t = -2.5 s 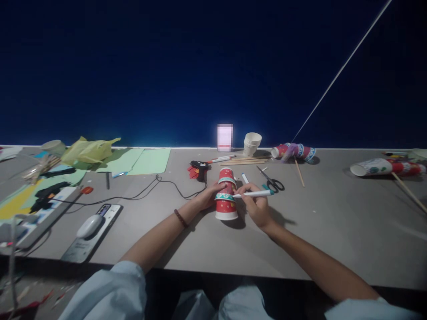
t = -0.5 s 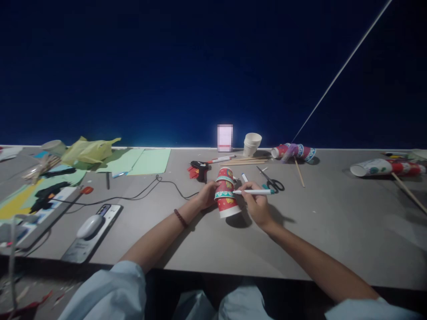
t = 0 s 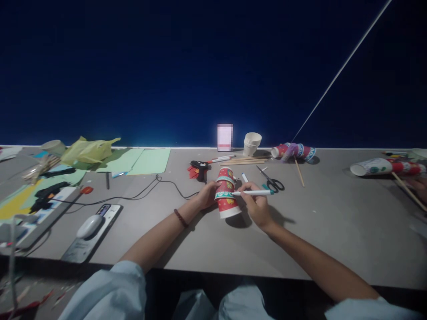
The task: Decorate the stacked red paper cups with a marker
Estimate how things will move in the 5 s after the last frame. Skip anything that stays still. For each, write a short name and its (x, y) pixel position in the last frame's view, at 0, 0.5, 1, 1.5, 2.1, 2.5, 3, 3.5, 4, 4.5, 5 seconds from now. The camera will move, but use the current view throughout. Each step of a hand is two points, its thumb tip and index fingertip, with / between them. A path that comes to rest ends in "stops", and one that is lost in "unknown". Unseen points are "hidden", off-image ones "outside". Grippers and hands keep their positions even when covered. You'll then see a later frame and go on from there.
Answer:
stacked red paper cups with teal patterned bands: (225, 192) (225, 192) (226, 192) (226, 193) (226, 193) (226, 193) (226, 193) (224, 193) (222, 185) (221, 184) (219, 181)
white marker with teal end: (252, 193) (253, 193) (254, 193) (254, 193) (254, 193) (254, 193) (254, 192) (257, 191) (261, 191) (262, 185) (254, 181)
left hand: (222, 185)/(232, 183) (223, 184)/(233, 183) (222, 185)/(232, 183) (222, 185)/(232, 184) (222, 185)/(232, 184) (222, 185)/(232, 184) (223, 185)/(233, 184) (223, 183)/(232, 184) (218, 173)/(231, 181) (219, 177)/(227, 180) (214, 173)/(218, 170)
right hand: (242, 192)/(241, 193) (242, 191)/(242, 193) (242, 192)/(241, 194) (242, 193)/(241, 195) (242, 193)/(241, 195) (242, 192)/(241, 194) (243, 192)/(242, 194) (245, 190)/(244, 192) (249, 189)/(247, 191) (252, 180)/(249, 177) (250, 181)/(244, 174)

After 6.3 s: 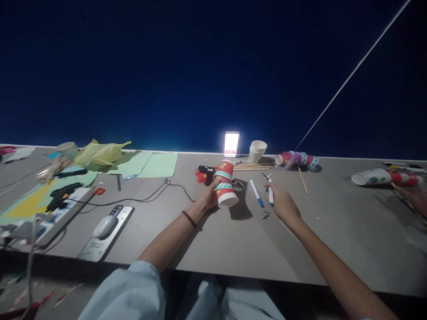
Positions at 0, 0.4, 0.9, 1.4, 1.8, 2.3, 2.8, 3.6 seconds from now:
white marker with teal end: (271, 193) (254, 194) (262, 195) (258, 195) (257, 196) (257, 198) (255, 196) (252, 187)
left hand: (221, 179)/(231, 178) (224, 185)/(235, 185) (221, 181)/(233, 184) (221, 180)/(233, 183) (223, 182)/(234, 184) (227, 185)/(237, 187) (225, 182)/(235, 184) (224, 181)/(232, 186)
right hand: (268, 193)/(263, 188) (242, 192)/(246, 186) (257, 188)/(248, 184) (251, 189)/(251, 191) (248, 190)/(251, 193) (243, 192)/(241, 193) (247, 193)/(247, 202) (247, 193)/(242, 194)

